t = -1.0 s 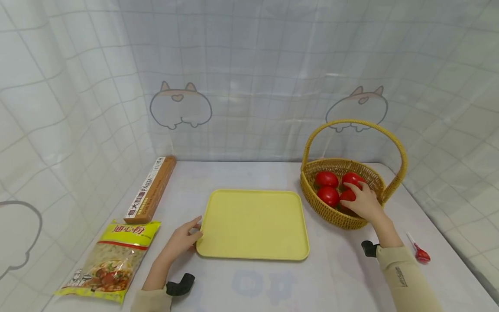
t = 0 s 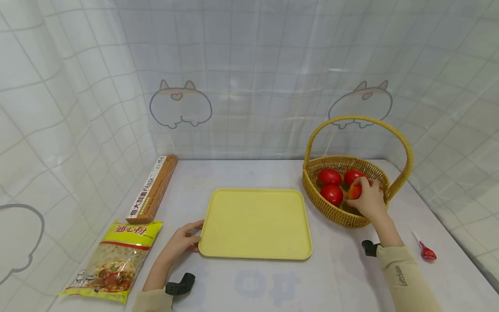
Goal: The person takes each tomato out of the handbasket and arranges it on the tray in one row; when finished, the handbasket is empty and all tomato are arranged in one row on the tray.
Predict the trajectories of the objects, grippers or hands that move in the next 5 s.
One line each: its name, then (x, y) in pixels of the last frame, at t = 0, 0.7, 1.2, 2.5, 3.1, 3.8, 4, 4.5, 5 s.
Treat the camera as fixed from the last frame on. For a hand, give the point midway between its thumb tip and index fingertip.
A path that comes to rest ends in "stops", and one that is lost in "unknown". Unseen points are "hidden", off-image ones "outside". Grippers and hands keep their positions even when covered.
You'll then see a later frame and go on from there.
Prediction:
red and yellow tomato: (356, 192) (351, 181) (341, 180) (298, 182) (263, 191) (235, 203) (230, 207) (221, 215) (218, 221)
right hand: (347, 194) (341, 178) (335, 178) (291, 181) (255, 192) (226, 203) (220, 206) (211, 215) (207, 223)

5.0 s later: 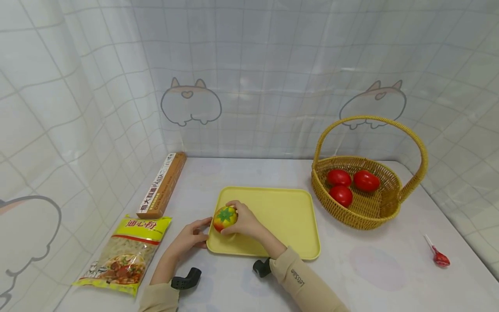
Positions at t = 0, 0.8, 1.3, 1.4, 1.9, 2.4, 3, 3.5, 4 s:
right hand: (215, 220) (218, 217) (240, 204) (249, 200) (288, 185) (298, 182) (312, 182) (328, 184) (334, 188)

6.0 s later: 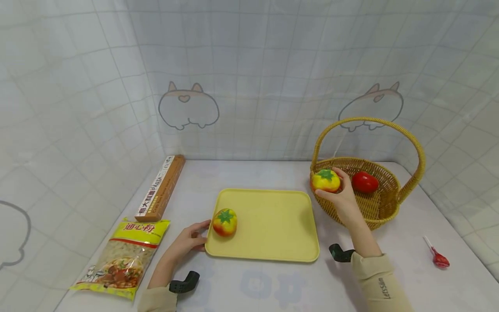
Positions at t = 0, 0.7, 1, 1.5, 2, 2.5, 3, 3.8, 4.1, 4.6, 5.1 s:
red and yellow tomato: (326, 182) (297, 187) (287, 190) (273, 197) (259, 206) (251, 218) stops
right hand: (320, 180) (292, 186) (282, 190) (267, 198) (252, 207) (244, 218) (241, 221) (242, 218) (246, 215) (273, 191) (328, 169)

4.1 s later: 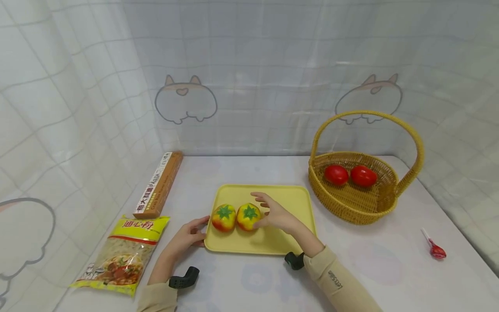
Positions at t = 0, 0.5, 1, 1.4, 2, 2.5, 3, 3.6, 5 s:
red and yellow tomato: (363, 177) (363, 177) (363, 177) (363, 177) (363, 177) (363, 177) (363, 177) hidden (360, 151)
right hand: (245, 211) (272, 187) (327, 164) (337, 153) (345, 141) (353, 141) (358, 149) unknown

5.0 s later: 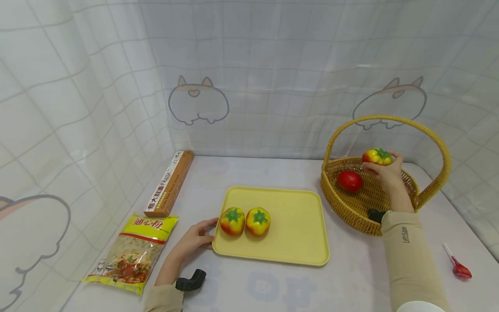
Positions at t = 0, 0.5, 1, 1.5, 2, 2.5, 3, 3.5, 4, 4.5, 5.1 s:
red and yellow tomato: (377, 159) (381, 157) (371, 159) (357, 165) (345, 172) (330, 182) (310, 194) (293, 207) (287, 219) (284, 224) (283, 225)
right hand: (372, 156) (378, 151) (367, 155) (353, 162) (340, 171) (323, 181) (304, 195) (288, 208) (281, 219) (278, 223) (291, 210)

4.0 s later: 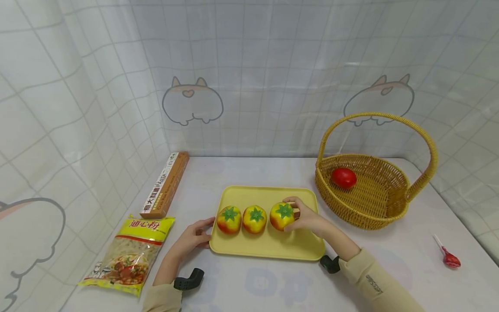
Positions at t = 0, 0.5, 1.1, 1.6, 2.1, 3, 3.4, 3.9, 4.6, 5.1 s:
right hand: (278, 216) (275, 220) (287, 207) (304, 191) (324, 176) (343, 153) (348, 148) (347, 149) (338, 167) (338, 171)

